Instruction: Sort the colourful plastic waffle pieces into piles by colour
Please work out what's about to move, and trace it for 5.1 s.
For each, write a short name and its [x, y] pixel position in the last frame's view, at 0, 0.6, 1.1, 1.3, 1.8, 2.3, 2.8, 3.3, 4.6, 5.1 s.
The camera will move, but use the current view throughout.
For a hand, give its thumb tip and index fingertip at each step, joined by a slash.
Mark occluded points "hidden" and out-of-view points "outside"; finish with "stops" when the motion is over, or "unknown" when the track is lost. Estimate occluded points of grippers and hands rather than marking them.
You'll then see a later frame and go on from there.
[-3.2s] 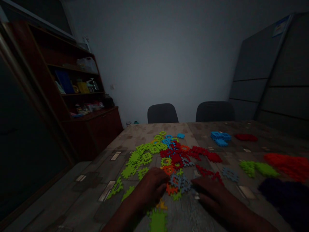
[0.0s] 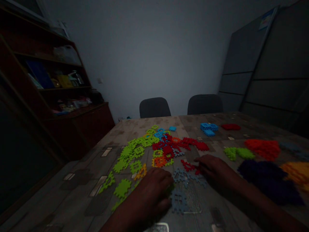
grey square waffle piece: [215, 159] [215, 159] [215, 159] [215, 159] [215, 159] [214, 158] [214, 159] [199, 170] [188, 203] [188, 203]
left hand: [165, 200]/[175, 190] [180, 220]/[190, 208] [183, 219]/[189, 198] [176, 216]/[190, 199] [184, 228]/[186, 189] [186, 212]/[197, 203] [170, 186]/[178, 187] [162, 177]/[167, 176] [170, 190]/[175, 190] [191, 227]/[190, 198]
right hand: [200, 166]/[192, 163] [201, 179]/[194, 176] unknown

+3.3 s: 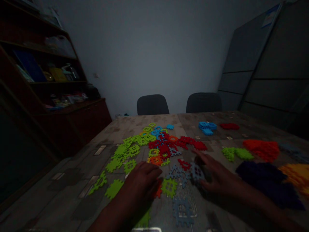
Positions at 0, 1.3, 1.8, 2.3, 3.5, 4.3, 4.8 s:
grey square waffle piece: [196, 172] [182, 210] stops
grey triangular waffle piece: [200, 182] [200, 182] [200, 182] [198, 182] hidden [199, 180] [205, 190]
grey triangular waffle piece: [183, 178] [183, 178] [183, 178] [183, 178] [187, 178] [198, 177] [205, 189]
left hand: [157, 178]/[162, 177] [165, 192]/[170, 192] [186, 231]/[186, 200] [177, 218]/[182, 202] [166, 210]/[173, 206] [166, 209]/[172, 207] [165, 206]/[172, 208]
right hand: [200, 181]/[190, 150] [195, 182]/[183, 165] [204, 191]/[188, 168] [199, 182]/[185, 176] [187, 190]/[180, 168] [203, 186]/[186, 157] [216, 197]/[196, 166]

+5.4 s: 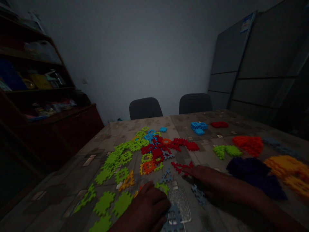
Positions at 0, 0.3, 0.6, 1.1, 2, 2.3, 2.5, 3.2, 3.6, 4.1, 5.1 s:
grey triangular waffle piece: [166, 176] [166, 176] [166, 176] [166, 176] [166, 176] [166, 176] [166, 176] [166, 176] [164, 173] [170, 172] [197, 190]
left hand: [158, 217]/[166, 214] [158, 216]/[166, 215] [158, 217]/[166, 216] [159, 216]/[167, 215] [157, 216]/[168, 214] [158, 218]/[167, 216] [158, 204]/[163, 208] [150, 193]/[152, 198] [151, 193]/[153, 198] [152, 193]/[154, 198] [151, 195]/[154, 202]
right hand: [207, 192]/[182, 171] [202, 190]/[181, 170] [200, 186]/[182, 175] [212, 192]/[194, 177] [202, 192]/[184, 173] [203, 189]/[188, 177] [196, 181]/[183, 171] [171, 175]/[164, 164] [169, 172]/[162, 159] [176, 170]/[164, 153] [203, 185]/[188, 165]

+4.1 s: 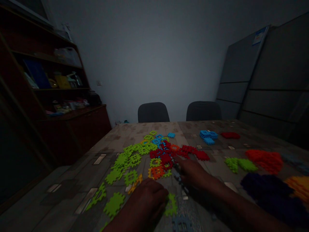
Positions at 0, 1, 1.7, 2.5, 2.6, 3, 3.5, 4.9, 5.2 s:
grey triangular waffle piece: [217, 210] [217, 210] [217, 210] [217, 210] [217, 210] [217, 210] [217, 210] [208, 209] [209, 217]
grey triangular waffle piece: [180, 180] [209, 203] [215, 208] [215, 208] [215, 208] [215, 208] [215, 208] [208, 206] [211, 208]
grey triangular waffle piece: [177, 162] [177, 162] [189, 171] [209, 185] [214, 188] [214, 186] [210, 201] [207, 204] [210, 203]
right hand: [185, 179]/[173, 159] [215, 199]/[198, 175] unknown

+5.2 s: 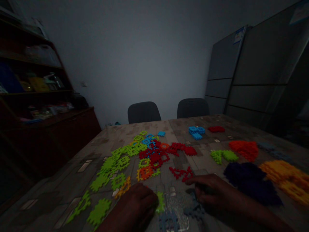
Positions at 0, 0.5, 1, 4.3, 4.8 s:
grey triangular waffle piece: [195, 210] [201, 202] stops
grey triangular waffle piece: [196, 201] [203, 183] [204, 185] [200, 197] [204, 183]
grey triangular waffle piece: [196, 197] [198, 177] [204, 183] stops
right hand: [198, 196]/[185, 184] [201, 170]/[196, 166] [204, 174]/[198, 167] [209, 207]/[190, 188] [207, 190]/[194, 174]

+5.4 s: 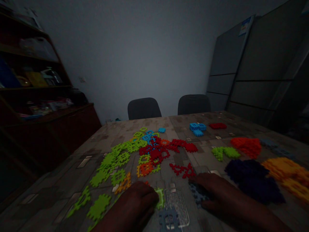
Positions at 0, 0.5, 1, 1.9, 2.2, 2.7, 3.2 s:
grey triangular waffle piece: hidden hidden [208, 181] [203, 181] [203, 181] [199, 183] [197, 190]
left hand: [147, 205]/[151, 211] [147, 205]/[153, 209] [148, 197]/[155, 204] [149, 199]/[155, 205] [148, 199]/[155, 205] [147, 198]/[150, 206] [148, 198]/[151, 207]
right hand: [209, 207]/[188, 184] [210, 210]/[189, 182] [215, 179]/[207, 166] [211, 190]/[197, 173] [211, 190]/[196, 173] [207, 193]/[191, 165] [207, 204]/[187, 172]

